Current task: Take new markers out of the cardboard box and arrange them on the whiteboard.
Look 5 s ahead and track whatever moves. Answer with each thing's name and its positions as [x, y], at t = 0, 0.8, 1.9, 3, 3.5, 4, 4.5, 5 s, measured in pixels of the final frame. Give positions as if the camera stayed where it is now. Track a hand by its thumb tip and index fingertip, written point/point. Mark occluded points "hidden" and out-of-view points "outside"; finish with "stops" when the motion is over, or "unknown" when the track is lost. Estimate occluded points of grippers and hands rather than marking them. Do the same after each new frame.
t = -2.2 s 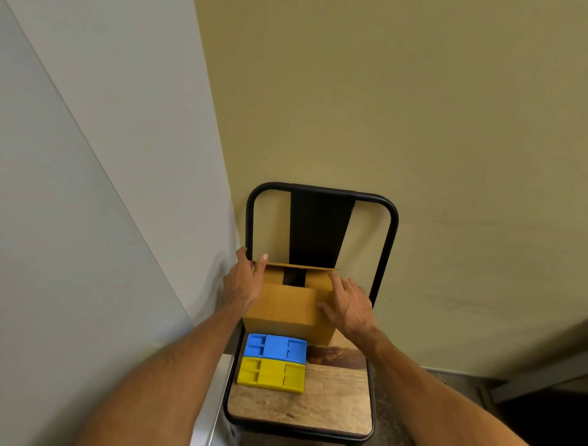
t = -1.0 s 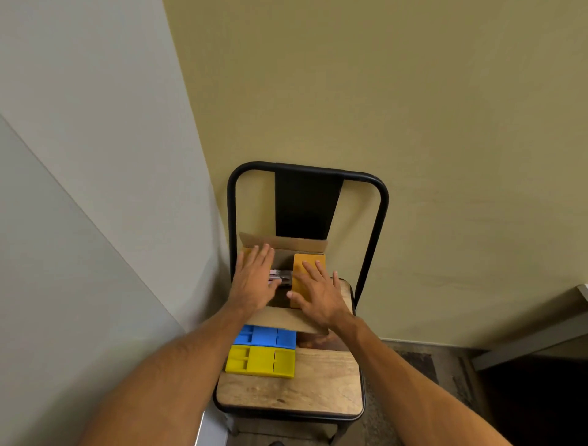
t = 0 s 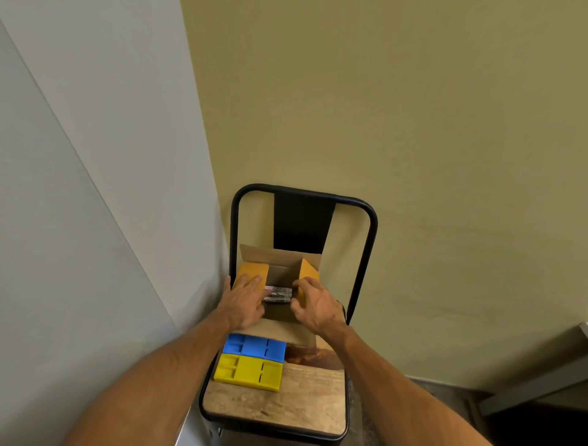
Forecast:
bunch of three black and blue markers: [277, 294] [277, 294] [264, 294] [259, 300] [258, 292] [252, 308] [211, 380] outside
left hand: [265, 304]/[270, 284] [249, 294]/[230, 286] [267, 279]/[266, 249] [259, 276]/[260, 250] [250, 301]/[247, 259] [244, 315]/[241, 286] [186, 412]/[180, 383] outside
right hand: [293, 298]/[296, 281] [325, 308]/[337, 297] [271, 306]/[265, 280] [270, 306]/[262, 285] [273, 299]/[261, 278] [263, 307]/[244, 284] [215, 405]/[201, 348] outside

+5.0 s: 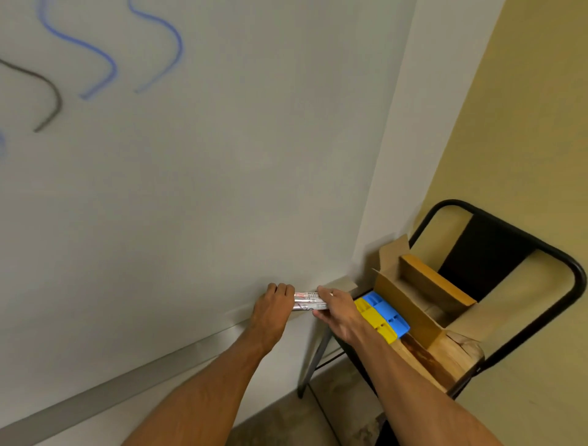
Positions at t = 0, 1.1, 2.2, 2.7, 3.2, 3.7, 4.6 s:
bunch of three black and blue markers: [308, 301] [157, 391] [170, 362] [172, 364] [171, 365] [162, 367] [158, 368]
left hand: [283, 307]/[288, 285] [136, 421]/[122, 382] [159, 390]/[136, 360] [164, 391]/[140, 362] [161, 392]/[136, 362] [135, 393]/[109, 369] outside
right hand: [315, 288]/[311, 296] [157, 380]/[160, 384] [176, 350]/[187, 343] [188, 357]/[197, 338] [189, 360]/[191, 347] [170, 363]/[179, 344] outside

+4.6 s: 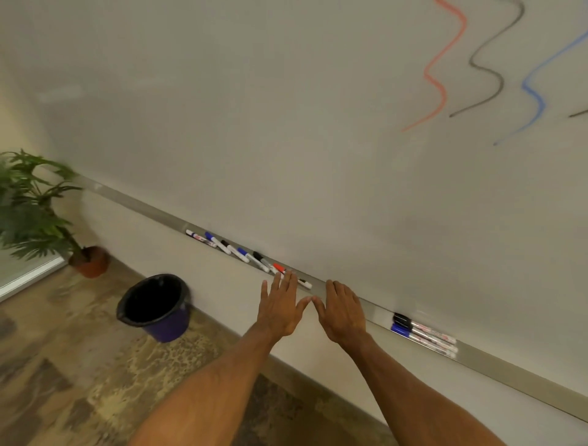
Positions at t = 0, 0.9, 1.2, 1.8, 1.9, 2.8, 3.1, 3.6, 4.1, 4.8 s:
red-capped marker: [294, 277] [294, 277] [287, 273] [269, 260] [263, 261] [239, 272] [223, 265] [204, 262] [204, 257] [221, 249]
black-capped marker: [267, 264] [267, 264] [267, 264] [267, 264] [267, 264] [252, 251] [224, 253] [204, 254] [204, 250] [219, 240]
black-capped marker: [235, 251] [235, 251] [235, 251] [235, 251] [235, 251] [235, 251] [235, 251] [235, 251] [232, 248] [224, 237]
left hand: [306, 295]/[291, 269] [264, 279]/[257, 258] [270, 277]/[263, 258] [263, 249]/[262, 252] [259, 248]/[261, 252] [232, 259]/[234, 257] [216, 254]/[220, 252] [201, 248]/[201, 247] [203, 243]/[203, 244] [221, 236]/[220, 233]
right hand: [309, 294]/[324, 282] [284, 282]/[286, 267] [294, 287]/[294, 268] [277, 266]/[276, 260] [269, 265]/[268, 262] [266, 262]/[264, 264] [242, 261]/[242, 260] [230, 251]/[230, 251] [241, 250]/[240, 247] [230, 245]/[230, 246]

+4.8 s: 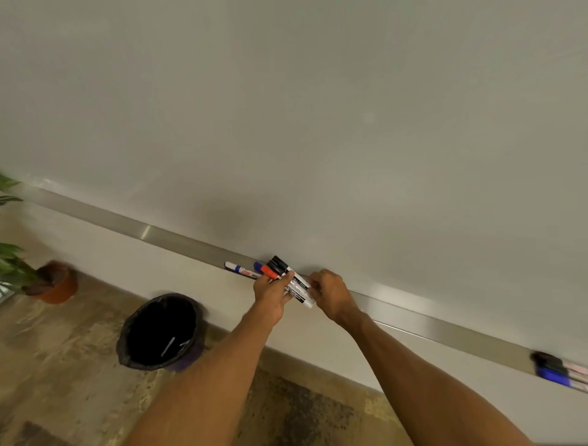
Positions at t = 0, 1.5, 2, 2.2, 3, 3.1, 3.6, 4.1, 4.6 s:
red-capped marker: [287, 286] outside outside outside outside outside outside [587, 392] outside
black-capped marker: [290, 280] outside outside outside outside outside outside stops
black-capped marker: [292, 272] outside outside outside outside outside outside stops
left hand: [296, 277]/[290, 270] outside outside outside outside outside outside outside outside
right hand: [315, 289]/[311, 289] outside outside outside outside outside outside outside outside

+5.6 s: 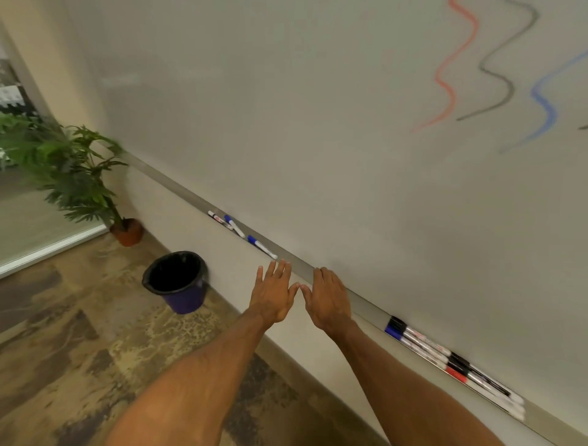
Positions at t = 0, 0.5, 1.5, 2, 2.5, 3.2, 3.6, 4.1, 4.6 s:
blue-capped marker: [262, 246] [262, 246] [255, 238] [226, 225] [206, 219] [203, 212] [200, 210] [195, 212] [195, 208]
blue-capped marker: [234, 226] [234, 226] [234, 226] [234, 226] [231, 225] [226, 214] [207, 210] stops
white marker with blue band: [221, 221] [221, 221] [221, 221] [221, 221] [221, 221] [221, 221] [219, 220] [218, 220] [209, 206]
left hand: [295, 280]/[285, 258] [242, 254]/[236, 237] [235, 233]/[226, 227] [224, 216]/[229, 220] [203, 210]/[208, 211] [203, 206]/[204, 205] [200, 203]/[202, 204] [193, 204]/[196, 206] [196, 199]/[198, 200]
right hand: [298, 281]/[311, 270] [245, 253]/[257, 239] [258, 249]/[261, 236] [230, 222]/[225, 222] [233, 228]/[237, 222] [223, 215]/[229, 215] [207, 209]/[208, 211] [218, 220]/[222, 217] [210, 202]/[211, 206]

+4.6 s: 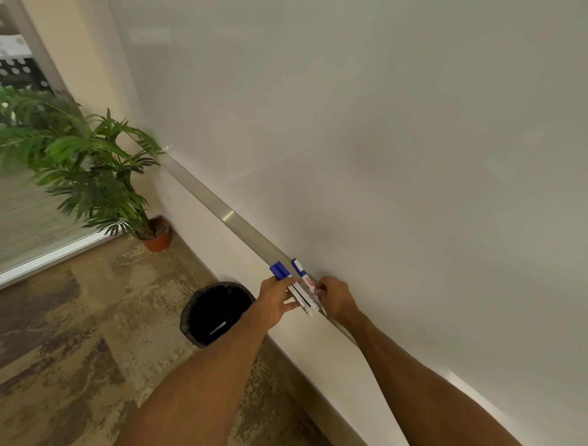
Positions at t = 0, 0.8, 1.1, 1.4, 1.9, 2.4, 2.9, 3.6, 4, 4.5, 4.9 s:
blue-capped marker: [291, 290] [326, 306] [379, 339] [464, 421] outside outside outside outside outside outside outside
blue-capped marker: [297, 286] [333, 305] [387, 336] [474, 418] outside outside outside outside outside outside outside
white marker with blue band: [308, 282] [339, 302] [394, 334] [489, 421] outside outside hidden outside outside outside outside
left hand: [298, 281]/[297, 279] [341, 305]/[337, 295] [396, 337]/[391, 327] [498, 436]/[486, 414] outside outside outside outside unknown
right hand: [318, 288]/[316, 290] [351, 312]/[344, 312] [406, 346]/[397, 343] outside/[498, 444] outside unknown

